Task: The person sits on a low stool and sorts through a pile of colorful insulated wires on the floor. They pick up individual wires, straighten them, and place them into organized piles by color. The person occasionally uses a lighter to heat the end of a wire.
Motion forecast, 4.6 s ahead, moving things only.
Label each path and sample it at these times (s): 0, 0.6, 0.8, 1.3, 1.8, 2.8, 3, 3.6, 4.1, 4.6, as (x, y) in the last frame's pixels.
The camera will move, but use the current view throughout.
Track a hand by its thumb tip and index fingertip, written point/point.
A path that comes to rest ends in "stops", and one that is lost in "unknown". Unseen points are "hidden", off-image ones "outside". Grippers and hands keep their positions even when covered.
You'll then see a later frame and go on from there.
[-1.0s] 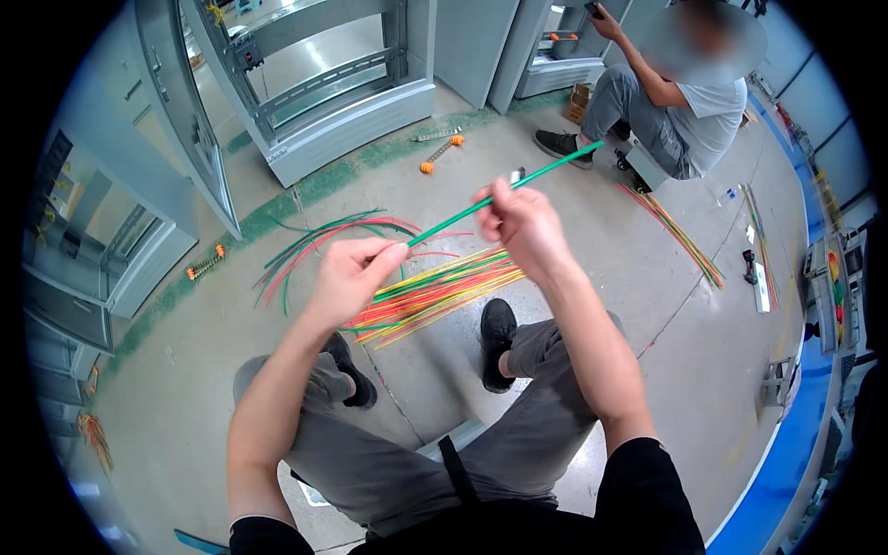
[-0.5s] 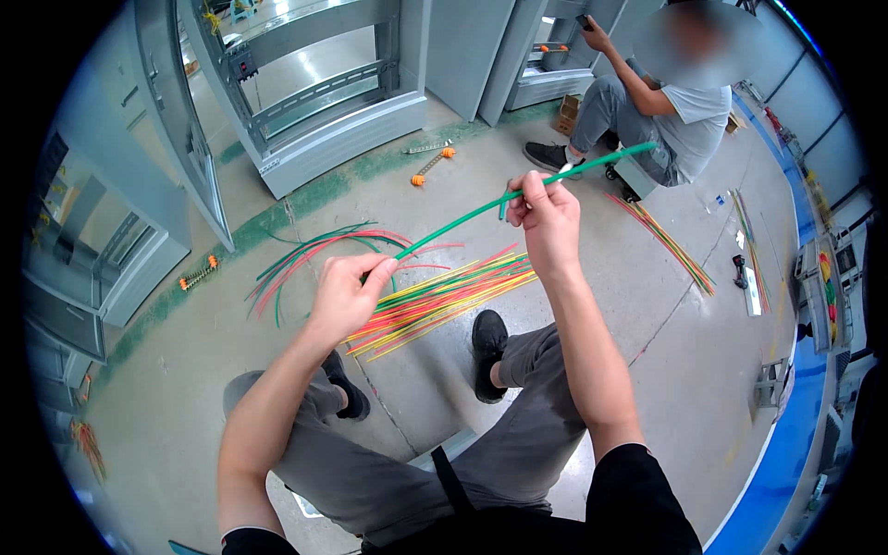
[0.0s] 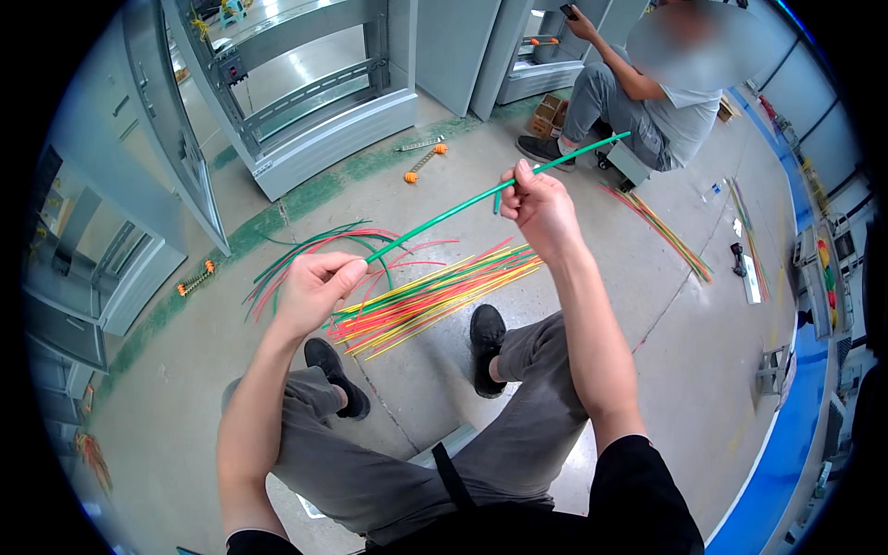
long green wire: (486, 194) (490, 191) (503, 184) (494, 193) (502, 196) (503, 211) (490, 203) (428, 306) (437, 293) (437, 293)
pair of red wires: (398, 258) (398, 258) (398, 258) (398, 258) (398, 258) (398, 258) (398, 258) (398, 258) (394, 251) (325, 251)
white cigarette: (537, 168) (506, 178) (552, 161) (549, 165) (577, 161) hidden hidden hidden (580, 197) hidden
left hand: (364, 267)/(368, 276) (387, 259)/(384, 257) (369, 262)/(370, 266) (358, 264)/(358, 274) (345, 278)/(345, 283) (368, 286)/(370, 283) (375, 266)/(378, 258) (402, 324)/(406, 319) (361, 291)/(357, 286) (303, 260)/(299, 266)
right hand: (520, 160)/(502, 180) (492, 173)/(481, 190) (534, 157)/(519, 172) (535, 159)/(521, 175) (561, 160)/(548, 173) (529, 180)/(524, 193) (500, 185)/(497, 200) (608, 186)/(598, 167) (585, 207)/(591, 190) (564, 206)/(546, 193)

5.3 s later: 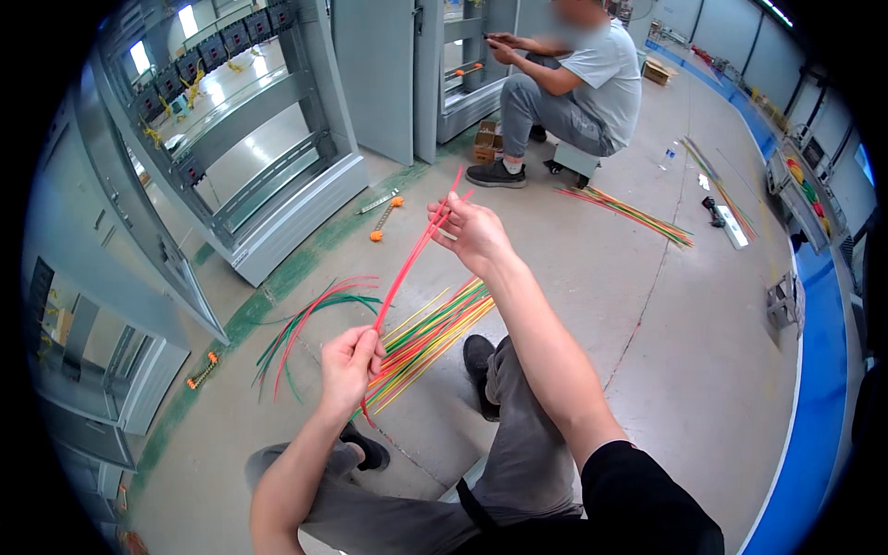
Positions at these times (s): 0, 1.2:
pair of red wires: (395, 284) (376, 280)
left hand: (373, 334)/(385, 338) (358, 316)/(364, 317)
right hand: (454, 192)/(440, 201) (396, 250)/(387, 251)

